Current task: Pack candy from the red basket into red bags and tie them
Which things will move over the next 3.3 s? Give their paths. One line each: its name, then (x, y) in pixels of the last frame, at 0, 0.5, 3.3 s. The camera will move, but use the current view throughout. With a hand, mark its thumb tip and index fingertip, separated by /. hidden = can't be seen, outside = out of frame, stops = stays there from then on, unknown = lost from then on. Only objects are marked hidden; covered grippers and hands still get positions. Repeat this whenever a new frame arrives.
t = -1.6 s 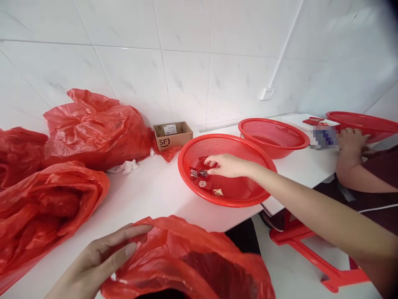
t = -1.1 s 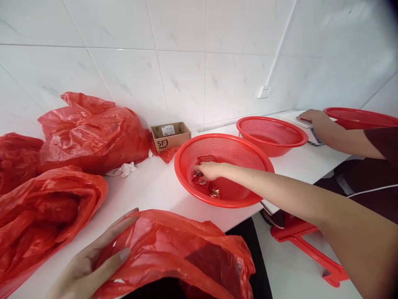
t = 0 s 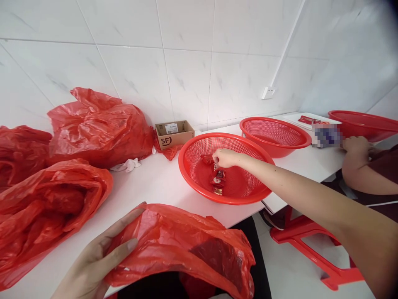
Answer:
red plastic bag: (180, 248) (180, 245) (155, 245)
red candy packet with yellow lettering: (207, 159) (207, 159) (201, 168)
handful of small wrapped candies: (218, 176) (222, 179) (169, 232)
left hand: (142, 234)/(142, 207) (139, 238)/(140, 206) (128, 247)/(117, 212)
right hand: (219, 165)/(217, 164) (223, 183)/(219, 176) (200, 165)/(193, 165)

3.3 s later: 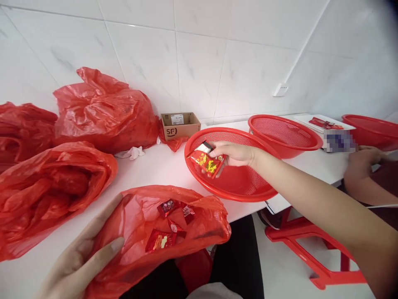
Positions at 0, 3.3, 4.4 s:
red plastic bag: (159, 233) (88, 205) (145, 192)
left hand: (132, 232)/(121, 197) (55, 149)/(85, 121) (124, 180)/(139, 175)
right hand: (207, 157)/(199, 157) (137, 131)/(136, 125) (145, 164)/(137, 152)

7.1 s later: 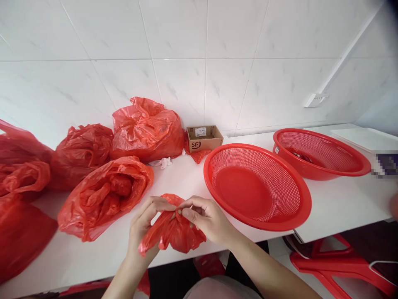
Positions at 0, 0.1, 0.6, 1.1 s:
red plastic bag: (176, 228) (178, 234) (174, 250) (179, 234)
left hand: (170, 215)/(173, 213) (169, 217)/(175, 215) (170, 228)/(180, 224) (168, 212)/(168, 218)
right hand: (182, 211)/(177, 210) (181, 215)/(179, 216) (184, 234)/(186, 233) (183, 229)/(182, 219)

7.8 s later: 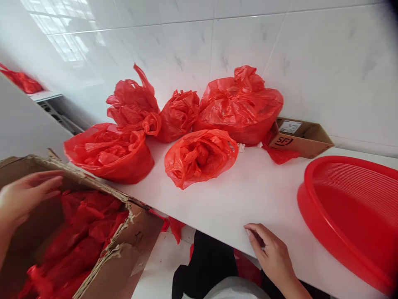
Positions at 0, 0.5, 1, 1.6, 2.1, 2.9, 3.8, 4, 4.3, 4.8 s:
red plastic bag: hidden hidden hidden hidden hidden hidden (236, 167) (304, 233) (324, 239) (292, 241)
red plastic basket: (354, 216) (354, 216) (354, 216) outside hidden hidden hidden hidden hidden hidden
open red bag stuffed with bags: (200, 158) (200, 158) (200, 158) (200, 158) (200, 158) (196, 155) (212, 170) (207, 164) (201, 156) (235, 158)
right hand: (250, 234)/(245, 231) outside/(349, 279) outside unknown

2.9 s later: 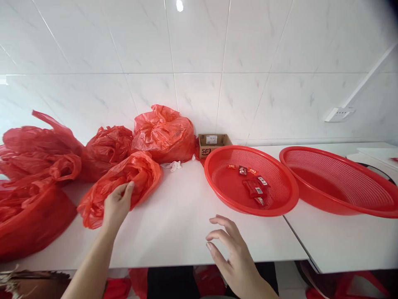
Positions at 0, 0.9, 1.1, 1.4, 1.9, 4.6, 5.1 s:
red plastic bag: hidden (144, 189) (175, 225) (207, 222) (196, 234) hidden hidden
open red bag stuffed with bags: (120, 188) (131, 198) (122, 195) (109, 190) (164, 178) stops
red candy packet with yellow lettering: (253, 188) (253, 188) (253, 188) (253, 188) (253, 188) (254, 187) (248, 179)
left hand: (138, 185)/(139, 188) (128, 194)/(142, 194) unknown
right hand: (214, 242)/(209, 242) (154, 201)/(154, 198) (189, 214)/(190, 216) (218, 215)/(217, 217) (225, 234)/(226, 248) (244, 193)/(246, 177) (253, 181)/(238, 170)

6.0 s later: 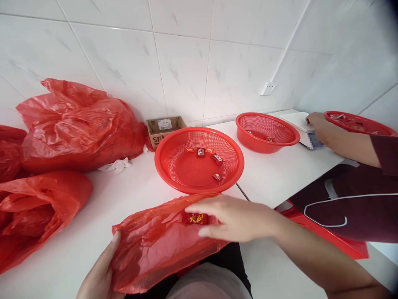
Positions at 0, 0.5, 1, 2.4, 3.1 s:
red plastic bag: (169, 243) (175, 238) (176, 239) (178, 235) (179, 239)
small red-and-white wrapped candies: (218, 167) (218, 166) (218, 160) (176, 223) (176, 223)
left hand: (129, 236)/(137, 228) (132, 238)/(137, 229) (136, 239)/(135, 230) (125, 232)/(136, 217) (131, 236)/(135, 221)
right hand: (199, 232)/(183, 210) (219, 185)/(213, 182) (213, 166)/(212, 161) (196, 172)/(180, 169) (198, 161)/(198, 158)

